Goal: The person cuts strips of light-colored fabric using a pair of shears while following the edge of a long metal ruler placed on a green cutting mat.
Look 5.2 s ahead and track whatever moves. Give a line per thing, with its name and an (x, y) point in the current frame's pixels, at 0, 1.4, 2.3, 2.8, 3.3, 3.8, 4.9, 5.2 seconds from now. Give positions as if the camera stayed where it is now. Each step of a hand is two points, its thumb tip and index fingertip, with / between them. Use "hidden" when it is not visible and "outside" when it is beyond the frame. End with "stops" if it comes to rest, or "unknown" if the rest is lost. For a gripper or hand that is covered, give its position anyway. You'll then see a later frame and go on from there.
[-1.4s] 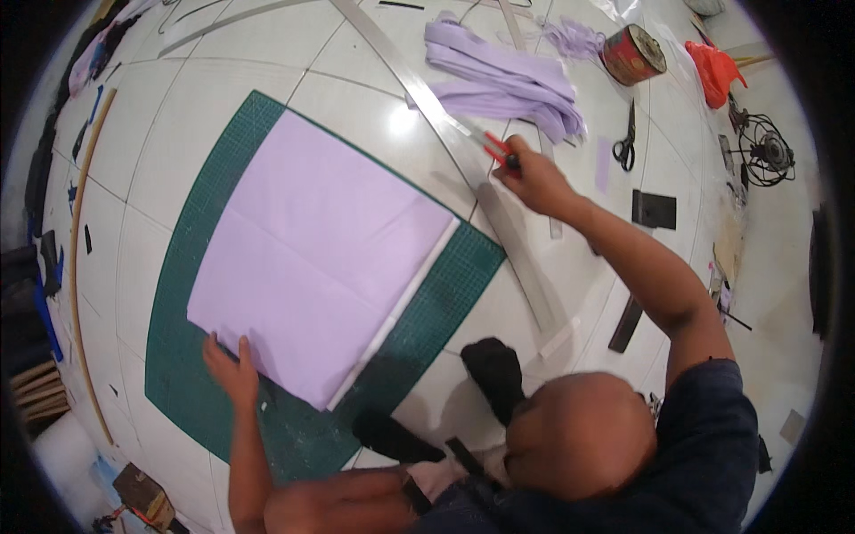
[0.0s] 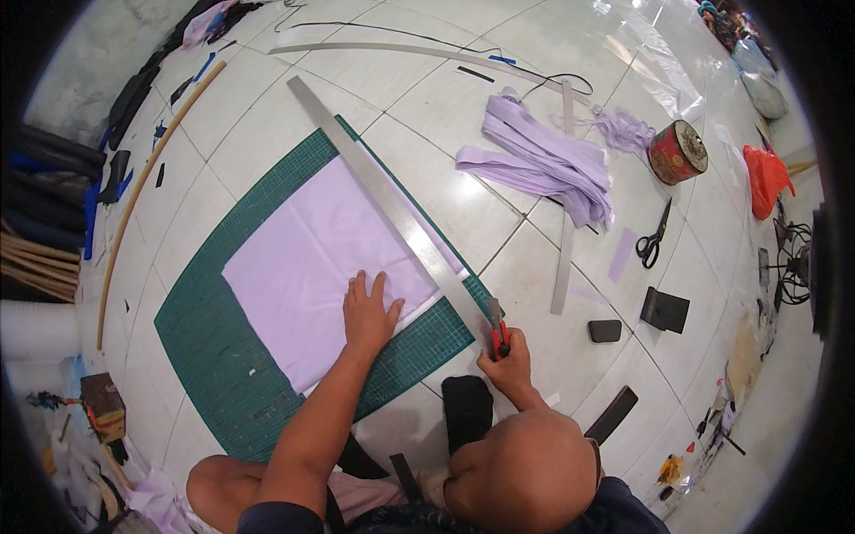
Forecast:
long steel ruler: (398, 214) (405, 262) (385, 232) (381, 214) (378, 210) hidden (395, 243) (392, 235)
red utility knife: (500, 334) (543, 403) (496, 184) (406, 118) (406, 121) (403, 122) (516, 251) (514, 249)
short white measuring strip: (549, 400) (549, 400) (404, 193) (355, 132) (357, 132) (359, 135) (467, 256) (467, 258)
left hand: (398, 303)/(379, 274) (357, 281)/(342, 251) (360, 227)/(331, 173) (377, 230)/(342, 174) (377, 229)/(342, 175) unknown
right hand: (483, 354)/(499, 339) (536, 415)/(544, 398) (467, 192)/(478, 185) (386, 130)/(398, 127) (385, 133)/(397, 130) (383, 134)/(394, 130) (490, 257)/(497, 252) (489, 256)/(497, 252)

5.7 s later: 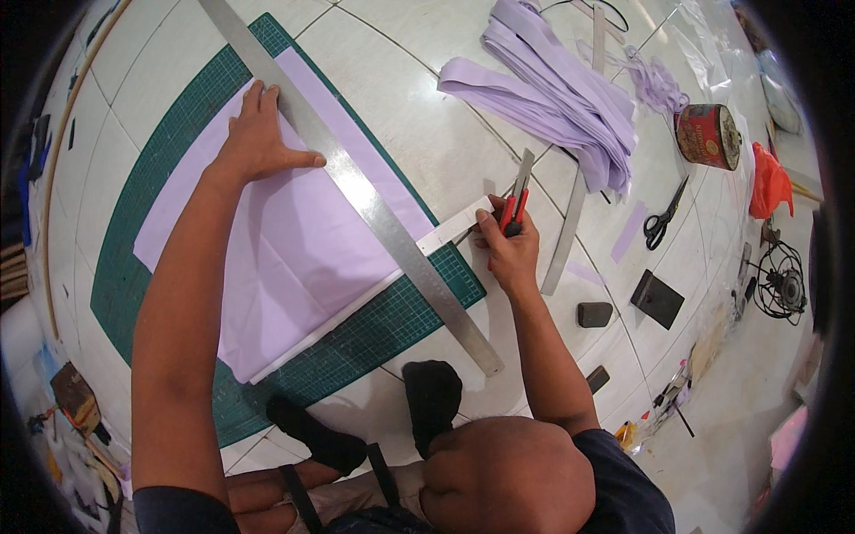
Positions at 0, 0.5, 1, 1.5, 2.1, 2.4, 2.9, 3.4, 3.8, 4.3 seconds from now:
red utility knife: (514, 206) (541, 211) (356, 133) (302, 81) (345, 137) (436, 255) (524, 322) (609, 333) (616, 299) (574, 298)
short white measuring strip: (454, 226) (504, 220) (517, 211) stops
small dark block: (594, 314) (594, 314) (594, 314) (594, 314) (594, 314) (594, 314) (594, 314) (591, 312) (608, 256) (608, 256)
left hand: (311, 164)/(268, 86) (326, 181)/(285, 114) (348, 201)/(293, 113) (356, 202)/(307, 115) (353, 201)/(301, 115) (352, 206)/(296, 114) (339, 205)/(290, 115) (332, 204)/(286, 110) stops
right hand: (482, 212)/(489, 202) (514, 218)/(528, 214) (357, 162)/(376, 154) (300, 108)/(324, 98) (357, 174)/(375, 156) (448, 291)/(457, 271) (522, 349)/(535, 322) (571, 327)/(604, 326) (593, 287)/(610, 296) (569, 308)/(580, 294)

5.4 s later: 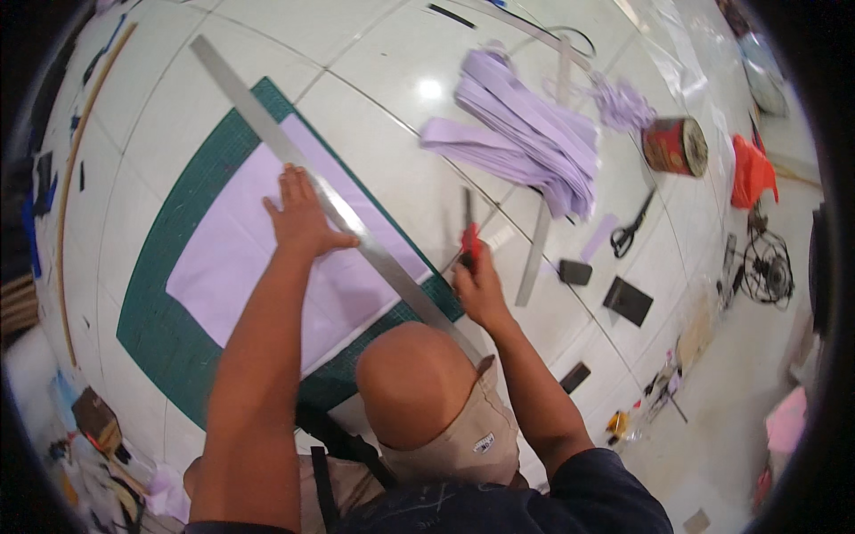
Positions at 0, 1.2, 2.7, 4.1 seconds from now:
red utility knife: (470, 240) (327, 173) (297, 144) (415, 247)
right hand: (460, 267)/(464, 242) (340, 204)/(350, 190) (303, 168)/(318, 158) (424, 280)/(430, 258)

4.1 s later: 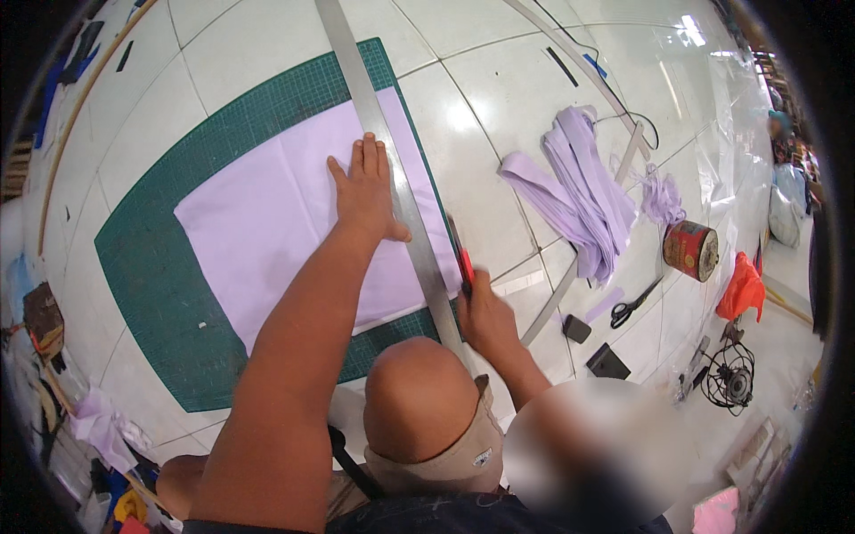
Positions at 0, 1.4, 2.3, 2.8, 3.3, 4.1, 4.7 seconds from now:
long steel ruler: (402, 198) (402, 198) (398, 192) (410, 224) stops
red utility knife: (464, 260) (439, 256) (479, 338) (508, 287) (544, 246) (589, 278) (514, 287)
lavender fabric strip: (423, 187) (423, 187) (423, 187) (461, 197) (574, 204) (577, 215) (563, 234)
left hand: (402, 238)/(378, 144) (400, 237)/(378, 143) (388, 107)/(369, 82) (473, 108)/(463, 95) (667, 223)/(668, 174) (604, 164)/(600, 127) (399, 105)/(385, 76)
right hand: (461, 294)/(473, 275) (440, 288)/(454, 277) (465, 353)/(474, 342) (469, 298)/(496, 282) (495, 256)/(533, 233) (557, 280)/(583, 271) (499, 296)/(513, 297)

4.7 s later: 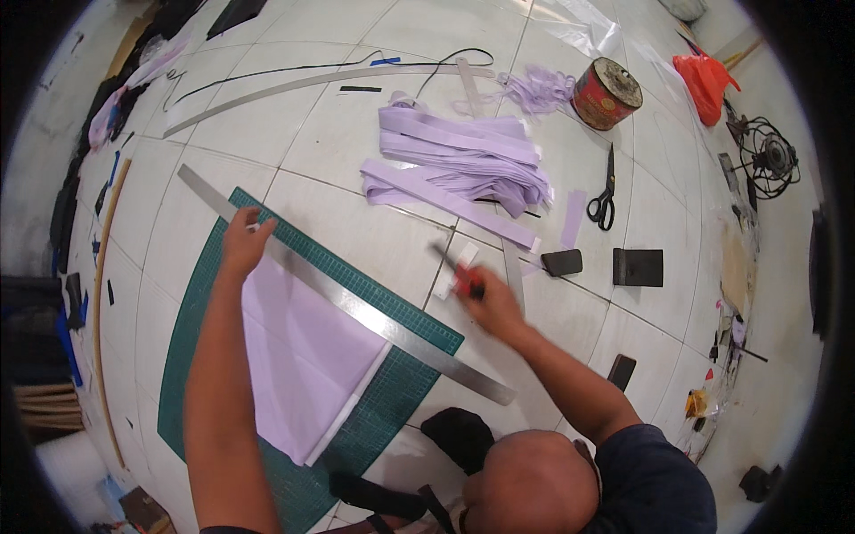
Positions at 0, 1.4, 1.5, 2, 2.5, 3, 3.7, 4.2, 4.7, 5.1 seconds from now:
long steel ruler: (334, 294) (326, 269) (321, 272) (317, 285) (317, 285) (317, 285) (317, 285) (320, 287) (315, 280) (316, 281)
red utility knife: (462, 276) (414, 306) (410, 314) (436, 293) (547, 261) (477, 252) (465, 280) (443, 368) (443, 364) (486, 251)
folded lavender fabric: (297, 354) (299, 338) (296, 339) (299, 335) (304, 340) stops
left hand: (271, 221)/(256, 209) (264, 267)/(246, 253) (261, 266)/(244, 251) (273, 262)/(261, 254) (242, 289)/(232, 279) (255, 319)/(242, 305) (300, 270)/(264, 246) (295, 275)/(259, 244) (303, 288)/(261, 245) (305, 290)/(260, 247)
right hand: (455, 294)/(470, 285) (417, 349)/(434, 320) (415, 354)/(431, 326) (436, 323)/(454, 300) (552, 282)/(555, 262) (492, 261)/(478, 244) (460, 296)/(467, 279) (444, 382)/(453, 364) (443, 377)/(456, 362) (473, 265)/(491, 247)

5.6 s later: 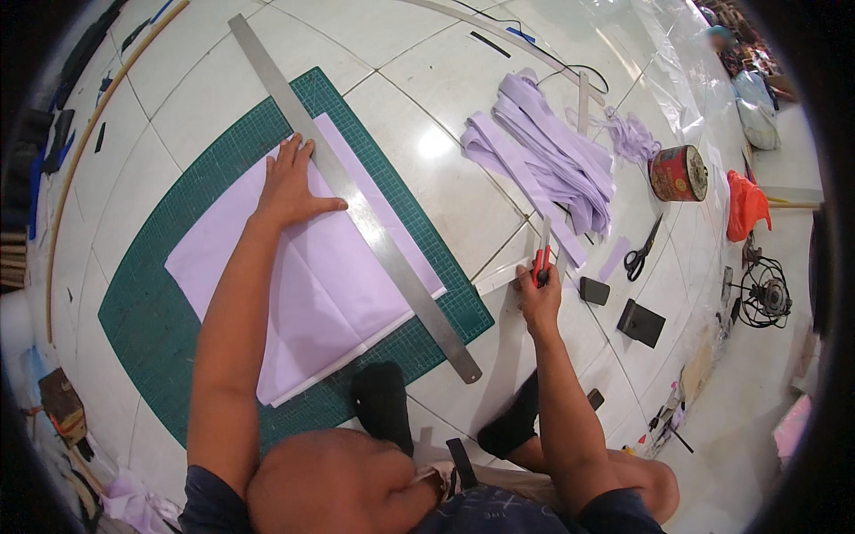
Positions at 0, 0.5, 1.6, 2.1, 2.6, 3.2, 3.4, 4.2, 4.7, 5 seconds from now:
long steel ruler: (354, 204) (358, 209) (356, 207) (345, 186) (335, 177) (335, 175) (336, 175) (348, 199) (355, 217) (355, 218)
red utility knife: (541, 260) (510, 257) (500, 250) (443, 119) (395, 86) (393, 89) (393, 88) (517, 224) (501, 253) (500, 253)
short white measuring strip: (502, 276) (462, 276) (455, 274) (379, 143) (341, 114) (342, 113) (343, 112) (458, 241) (458, 277) (457, 277)
right hand: (519, 267)/(530, 269) (488, 263)/(496, 259) (478, 261)/(487, 255) (413, 127)/(423, 132) (368, 97)/(381, 101) (367, 99)/(380, 100) (367, 99)/(380, 99) (489, 226)/(492, 225) (477, 260)/(484, 258) (476, 260)/(484, 258)

